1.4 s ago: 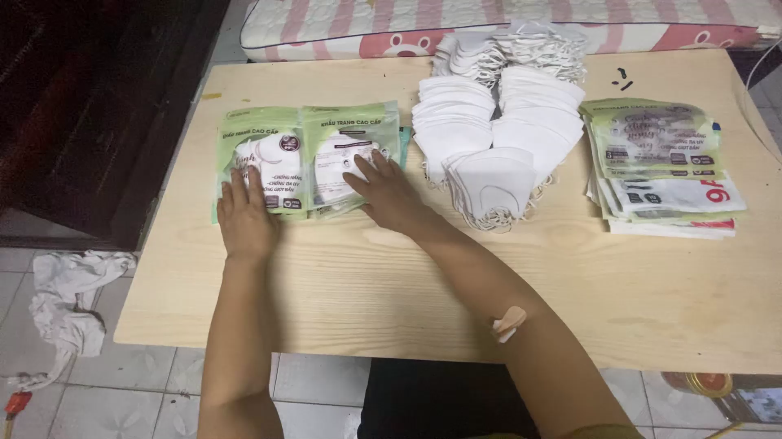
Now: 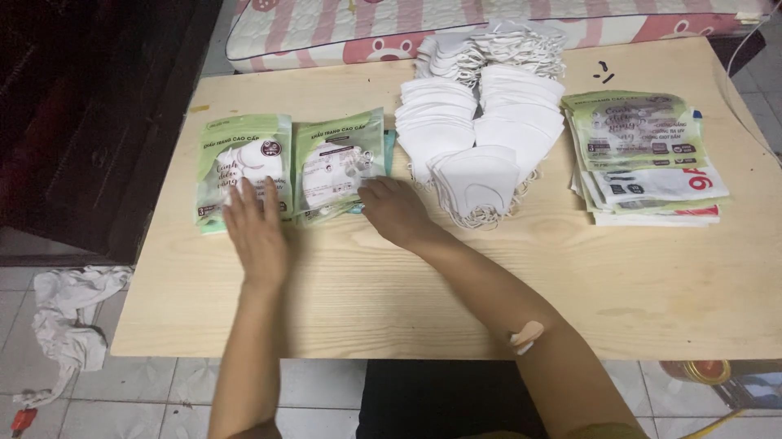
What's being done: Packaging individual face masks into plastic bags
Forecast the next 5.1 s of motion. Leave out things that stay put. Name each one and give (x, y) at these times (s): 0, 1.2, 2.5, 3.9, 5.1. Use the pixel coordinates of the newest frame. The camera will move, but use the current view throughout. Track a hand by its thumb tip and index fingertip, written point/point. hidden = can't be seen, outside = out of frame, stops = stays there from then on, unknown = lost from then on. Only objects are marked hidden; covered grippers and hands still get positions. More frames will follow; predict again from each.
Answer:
green mask bag with barcode: (340, 163) (352, 151) stops
small stack of white masks: hidden (467, 209) (452, 219) (464, 223) (463, 219)
left hand: (267, 230)/(267, 179) (433, 200)/(442, 193) (426, 195)/(437, 197) (428, 207)/(435, 201) (434, 203)/(446, 193)
right hand: (365, 207)/(363, 193) (484, 194)/(484, 184) (504, 182)/(505, 167) (481, 199)/(479, 191) (485, 177)/(489, 155)

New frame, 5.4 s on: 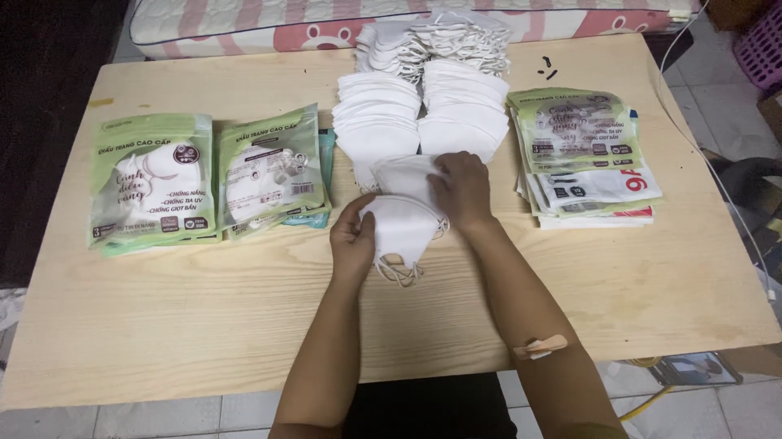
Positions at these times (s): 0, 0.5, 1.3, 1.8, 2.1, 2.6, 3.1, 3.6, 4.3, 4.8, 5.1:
white face mask: (409, 176) (440, 166) (405, 222) (403, 224) (403, 222) (401, 224) hidden hidden hidden hidden hidden
white face mask: hidden hidden (411, 171) (412, 176) (443, 165) (460, 187) (402, 226) (405, 225) (403, 227) hidden hidden
white face mask: hidden hidden hidden hidden hidden (411, 173) (411, 173) (411, 176) (448, 171) (407, 222) (407, 224)
left hand: (369, 218)/(371, 197) (366, 210)/(350, 185) (363, 208)/(351, 187) (368, 209)/(367, 197) (367, 207)/(367, 195) (364, 208)/(364, 197) (363, 208)/(368, 196) (371, 208)/(371, 194) stops
right hand: (432, 177)/(436, 162) (467, 152)/(475, 143) (412, 197)/(414, 195) (428, 187)/(433, 170) (455, 159)/(467, 148) (461, 177)/(462, 164) (410, 213)/(416, 203) (428, 175)/(435, 168) (479, 152)/(485, 149) (421, 201)/(427, 197) (425, 199)/(428, 193)

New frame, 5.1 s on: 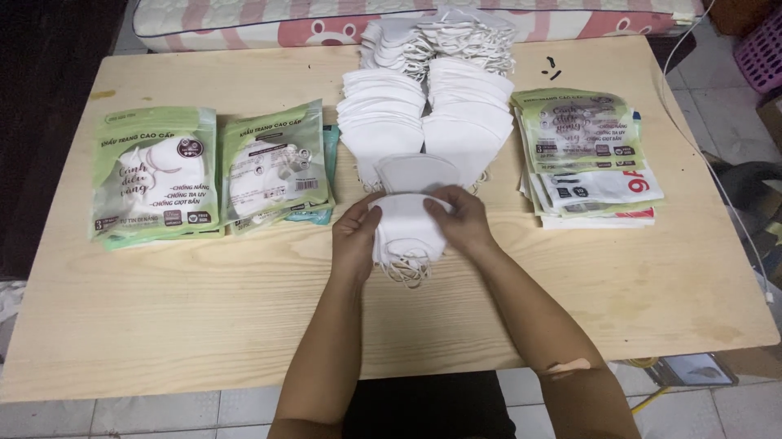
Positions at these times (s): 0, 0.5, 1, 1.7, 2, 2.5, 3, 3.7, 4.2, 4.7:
white face mask: (417, 172) (412, 175) (412, 174) (422, 176) (447, 186) (413, 224) (415, 227) hidden hidden hidden
white face mask: hidden hidden hidden hidden hidden (416, 172) (411, 174) (430, 216) (413, 226) (414, 228)
right hand: (427, 200)/(430, 194) (438, 178)/(442, 165) (437, 185)/(437, 175) (452, 165)/(458, 162) (464, 173)/(474, 166) (422, 210)/(428, 202) (432, 181)/(435, 160) (430, 192)/(436, 182) (418, 209)/(422, 209) (430, 180)/(432, 162)

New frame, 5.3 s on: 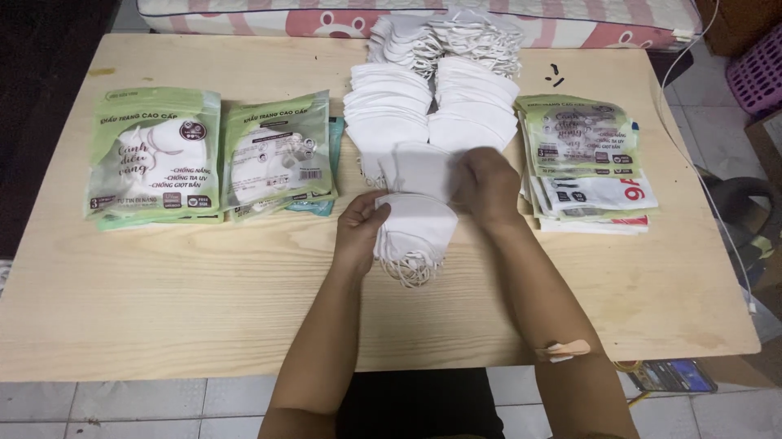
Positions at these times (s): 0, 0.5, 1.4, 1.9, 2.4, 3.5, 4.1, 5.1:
white face mask: (428, 168) (423, 170) (487, 181) (416, 216) (416, 228) (420, 230) hidden hidden
white face mask: hidden hidden hidden hidden (420, 169) (413, 175) (434, 192) (419, 224)
left hand: (388, 203)/(382, 189) (388, 203)/(383, 191) (383, 205)/(393, 198) (383, 200)/(391, 190) (390, 205)/(398, 200) (392, 201)/(398, 200) (385, 200)/(393, 197) (387, 199)/(391, 194)
right hand: (463, 166)/(463, 162) (446, 178)/(451, 159) (523, 159)/(531, 161) (440, 197)/(444, 193) (410, 214)/(414, 198) (436, 178)/(431, 157) (456, 173)/(462, 161) (429, 168)/(434, 150)

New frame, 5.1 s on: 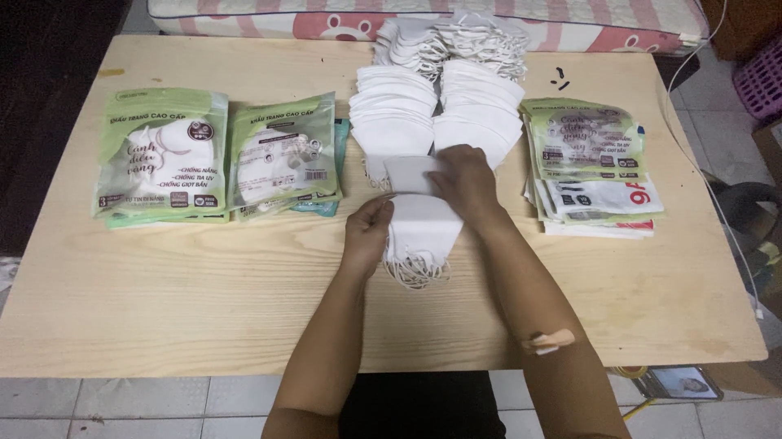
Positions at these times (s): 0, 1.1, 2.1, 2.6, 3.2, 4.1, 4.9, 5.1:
white face mask: (415, 173) (424, 222) (421, 223) (422, 227) (432, 228) (426, 225) (431, 224) hidden
row of overlapping white masks: (479, 109) (479, 109) (479, 109) (483, 115) (482, 132) (490, 126) stops
white face mask: hidden hidden hidden hidden (475, 171) (472, 178) (491, 189) (442, 219)
left hand: (390, 201)/(395, 196) (382, 198)/(395, 193) (395, 200)/(398, 203) (396, 203)/(398, 207) (404, 202)/(404, 210) (396, 203)/(398, 197) (403, 212)/(416, 209) (401, 210)/(410, 202)
right hand: (433, 170)/(438, 152) (445, 200)/(443, 189) (435, 201)/(435, 190) (404, 154)/(408, 118) (486, 169)/(497, 135) (490, 170)/(495, 160) (504, 173)/(516, 162) (453, 207)/(456, 188)

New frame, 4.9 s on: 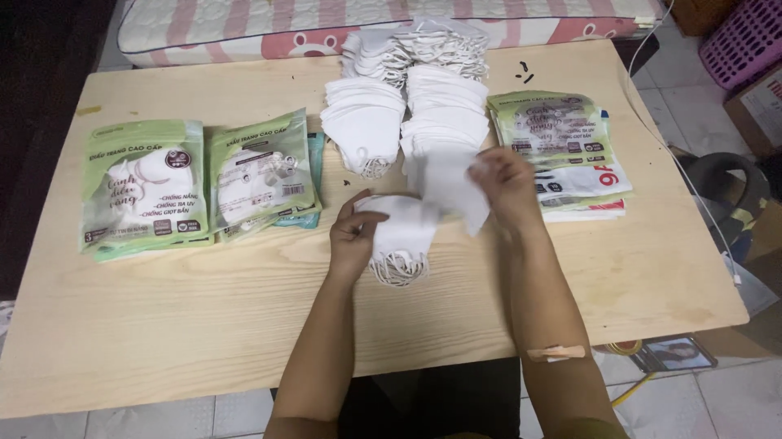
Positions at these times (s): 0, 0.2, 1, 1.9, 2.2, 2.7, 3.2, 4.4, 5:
white face mask: (456, 187) (414, 221) (404, 224) hidden hidden hidden hidden hidden hidden
white face mask: hidden (455, 165) (448, 172) (409, 220) (407, 223) (407, 223) (406, 224) hidden hidden
white face mask: hidden hidden hidden (448, 163) (448, 163) (444, 170) (455, 167) (408, 222) (404, 219)
white face mask: hidden hidden hidden hidden hidden hidden hidden (443, 167) (468, 169)
left hand: (375, 218)/(386, 214) (374, 216)/(380, 207) (374, 213)/(377, 216) (366, 208)/(377, 214) (374, 210)/(379, 211) (376, 207)/(379, 205) (370, 210)/(373, 209) (379, 215)/(368, 190) (378, 216)/(380, 206)
right hand: (466, 171)/(476, 159) (422, 208)/(424, 190) (461, 179)/(476, 157) (426, 200)/(427, 190) (427, 191)/(429, 188) (460, 176)/(474, 158) (487, 162)/(498, 154) (456, 186)/(485, 146) (503, 155)/(516, 152)

